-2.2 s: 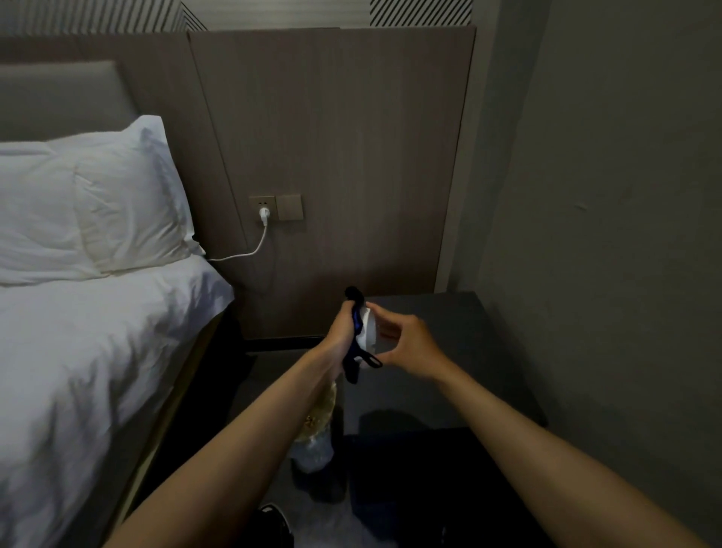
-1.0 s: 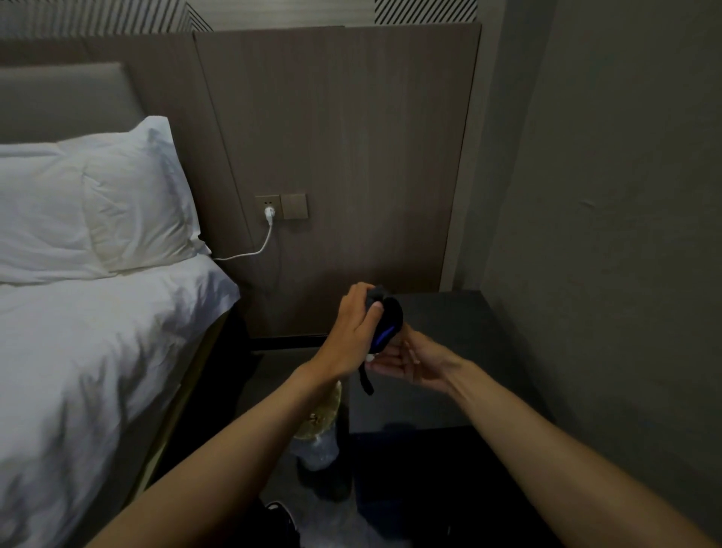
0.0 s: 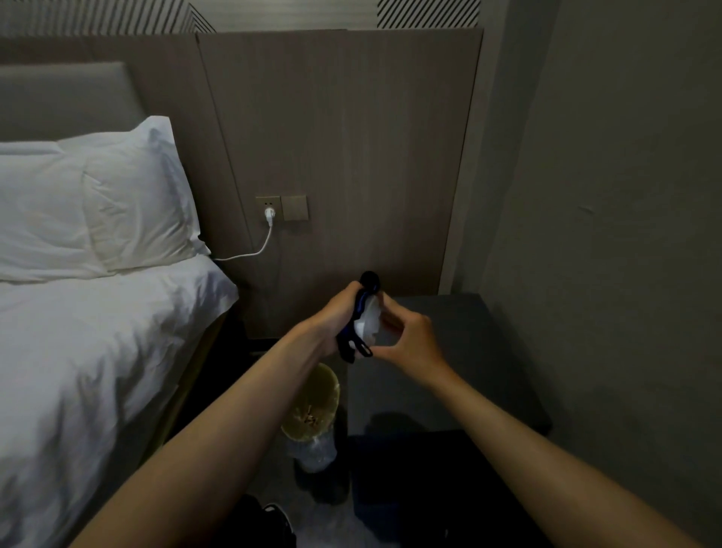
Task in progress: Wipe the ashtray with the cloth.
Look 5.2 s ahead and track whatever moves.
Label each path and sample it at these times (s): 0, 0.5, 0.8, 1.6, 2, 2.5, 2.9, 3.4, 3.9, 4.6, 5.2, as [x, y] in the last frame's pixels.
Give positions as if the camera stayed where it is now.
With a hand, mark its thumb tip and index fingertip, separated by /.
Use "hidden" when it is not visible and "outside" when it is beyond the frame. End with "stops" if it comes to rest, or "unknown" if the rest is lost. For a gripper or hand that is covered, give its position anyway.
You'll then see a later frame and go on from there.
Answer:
white round ashtray: [369, 320] [384, 317] [381, 332] [376, 328] [367, 323] [376, 318] [378, 325] [380, 334] [369, 328] [385, 340] [373, 313]
blue and dark gray cloth: [358, 313] [381, 300] [391, 302] [376, 305] [351, 322] [376, 298] [390, 316] [375, 315] [353, 329] [377, 321] [359, 318]
left hand: [365, 288]/[374, 310] [377, 281]/[381, 297] [392, 279]/[398, 284] [376, 286]/[380, 308] [353, 284]/[373, 320] [371, 277]/[378, 296] [389, 291]/[391, 287] [373, 291]/[384, 298] [355, 298]/[374, 319] [374, 292]/[376, 270] [353, 288]/[384, 293]
right hand: [361, 352]/[379, 293] [376, 323]/[376, 314] [404, 293]/[369, 319] [369, 336]/[369, 318] [361, 356]/[370, 286] [372, 319]/[370, 315] [405, 289]/[365, 318] [376, 318]/[366, 332] [366, 362]/[372, 293] [385, 305]/[367, 339] [366, 347]/[363, 296]

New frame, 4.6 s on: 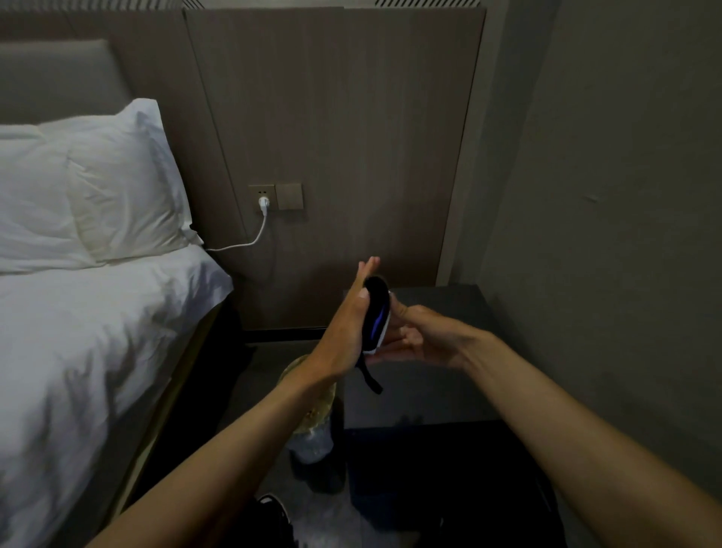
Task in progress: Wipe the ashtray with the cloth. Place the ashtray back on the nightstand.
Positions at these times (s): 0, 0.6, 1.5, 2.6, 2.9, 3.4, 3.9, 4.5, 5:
white round ashtray: [382, 333] [371, 306] [379, 317] [408, 286] [410, 291] [406, 313] [436, 350] [448, 339] [448, 334]
blue and dark gray cloth: [375, 314] [356, 311] [365, 314] [391, 300] [393, 301] [382, 313] [411, 344] [426, 335] [423, 329]
left hand: [371, 284]/[373, 261] [350, 280]/[382, 285] [359, 286]/[380, 296] [398, 310]/[394, 265] [402, 308]/[405, 283] [391, 310]/[390, 314] [424, 354]/[413, 361] [435, 343]/[430, 345] [436, 337]/[423, 330]
right hand: [383, 298]/[364, 332] [364, 341]/[360, 288] [371, 335]/[369, 308] [398, 292]/[383, 308] [403, 295]/[395, 313] [416, 327]/[423, 319] [446, 363]/[450, 357] [456, 350]/[457, 345] [459, 333]/[469, 334]

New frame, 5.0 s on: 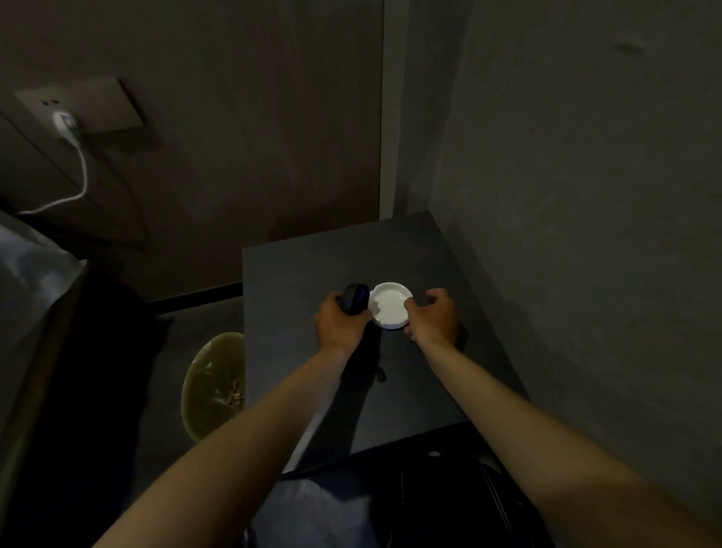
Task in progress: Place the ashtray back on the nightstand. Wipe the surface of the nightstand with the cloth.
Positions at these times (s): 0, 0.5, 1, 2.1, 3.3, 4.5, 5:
blue and dark gray cloth: [355, 303] [358, 322] [352, 357] [345, 384] [435, 366] [327, 403] [269, 407]
left hand: [374, 312]/[355, 302] [348, 295]/[357, 297] [340, 335]/[340, 332] [331, 379]/[336, 354] [349, 366]/[354, 365] [264, 396]/[270, 387] [202, 404]/[205, 384]
right hand: [407, 300]/[421, 296] [369, 296]/[368, 301] [352, 316]/[355, 318] [363, 330]/[358, 341] [408, 379]/[425, 343] [298, 415]/[332, 371] [231, 436]/[249, 389]

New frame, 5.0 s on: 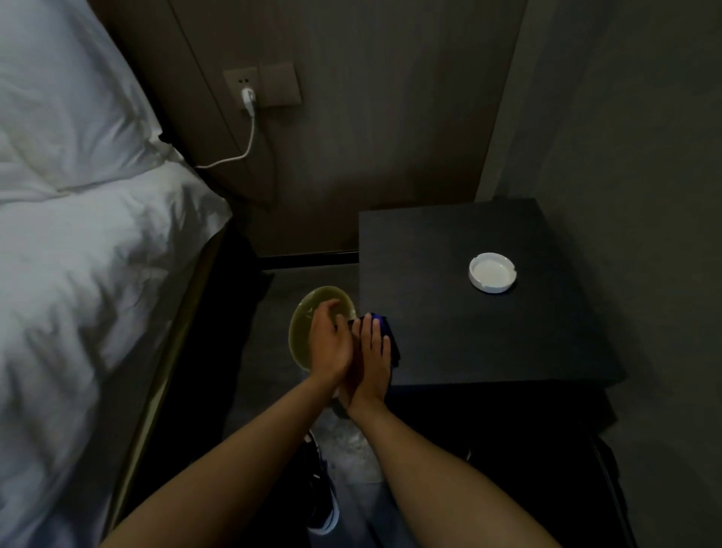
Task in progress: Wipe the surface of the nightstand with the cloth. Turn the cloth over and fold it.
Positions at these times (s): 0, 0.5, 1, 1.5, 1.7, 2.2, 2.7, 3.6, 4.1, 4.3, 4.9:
blue and dark gray cloth: [379, 334] [311, 333] [305, 299] [307, 322] [307, 322] [297, 324] [292, 330] [254, 316] [263, 298] [273, 298] [272, 316]
left hand: [336, 315]/[338, 302] [284, 318]/[290, 311] [276, 335]/[283, 330] [286, 332]/[298, 348] [293, 335]/[293, 348] [270, 329]/[264, 322] [261, 333]/[250, 320] [197, 279]/[204, 273] [227, 239]/[248, 230] [233, 245]/[256, 226] [210, 239]/[248, 251]
right hand: [347, 351]/[366, 317] [301, 337]/[312, 343] [311, 288]/[315, 292] [318, 305]/[315, 312] [321, 304]/[314, 315] [309, 297]/[311, 304] [315, 311]/[316, 308] [313, 335]/[315, 326] [285, 342]/[311, 318] [286, 339]/[307, 323] [298, 313]/[297, 311]

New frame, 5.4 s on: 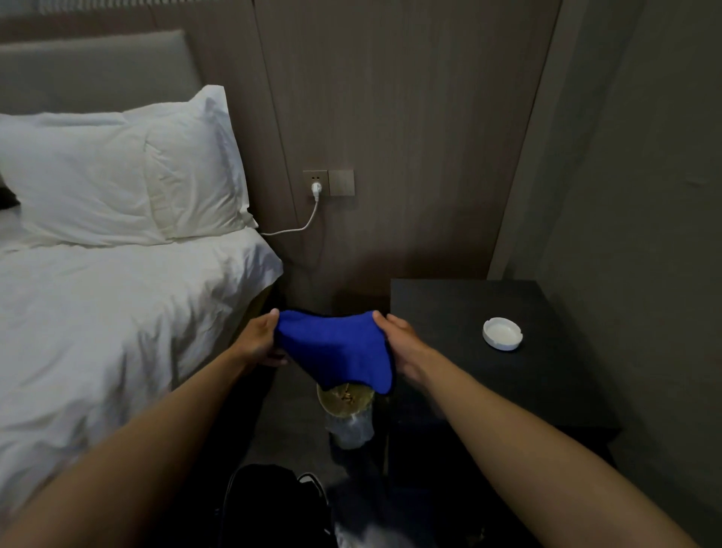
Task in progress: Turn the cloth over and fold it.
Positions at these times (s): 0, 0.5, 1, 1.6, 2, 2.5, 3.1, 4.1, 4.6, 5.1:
blue and dark gray cloth: [338, 347] [350, 342] [350, 338] [355, 336] [351, 334] [336, 355] [351, 365] [347, 359] [353, 359] [361, 351]
left hand: [277, 307]/[291, 324] [302, 358]/[295, 333] [288, 337]/[295, 328] [297, 350]/[292, 348] [322, 301]/[329, 296] [335, 304]/[345, 294] [311, 327]/[315, 366] [329, 346]/[324, 334] [333, 347]/[331, 353] [342, 332]/[345, 342]
right hand: [367, 312]/[378, 316] [382, 303]/[378, 303] [399, 307]/[406, 289] [410, 306]/[406, 312] [407, 342]/[403, 342] [333, 365]/[333, 356] [345, 337]/[346, 336] [370, 344]/[374, 322] [373, 329]/[370, 333] [382, 322]/[376, 330]

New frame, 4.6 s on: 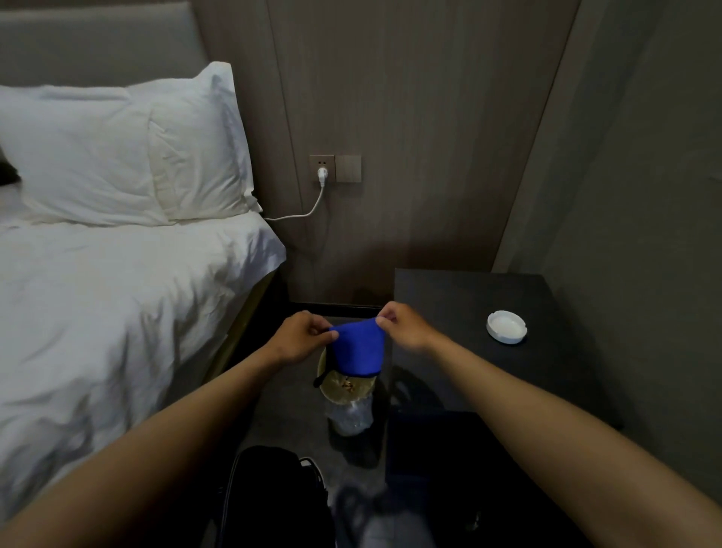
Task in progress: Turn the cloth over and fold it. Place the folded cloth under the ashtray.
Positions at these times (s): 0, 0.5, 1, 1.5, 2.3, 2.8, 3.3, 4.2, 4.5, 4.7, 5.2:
white round ashtray: [507, 327] [507, 327] [507, 327] [507, 327] [507, 327] [506, 322] [521, 306] [532, 279] [532, 276] stops
blue and dark gray cloth: [357, 347] [365, 338] [371, 333] [398, 322] [474, 339] [485, 334] [500, 320] [514, 295] [515, 290] [515, 290] [526, 294]
left hand: [337, 334]/[335, 340] [347, 319]/[349, 329] [359, 336]/[357, 322] [381, 316]/[382, 312] [478, 329]/[468, 327] [488, 326]/[482, 325] [503, 309]/[494, 309] [515, 288]/[509, 286] [516, 284]/[511, 282] [515, 285]/[509, 283] [522, 286]/[523, 284]
right hand: [377, 317]/[375, 321] [387, 311]/[380, 318] [388, 326]/[390, 308] [416, 311]/[417, 303] [489, 322]/[487, 324] [508, 335]/[517, 331] [522, 318]/[527, 315] [535, 289]/[538, 290] [537, 285]/[539, 286] [537, 285]/[539, 284] [553, 283]/[549, 286]

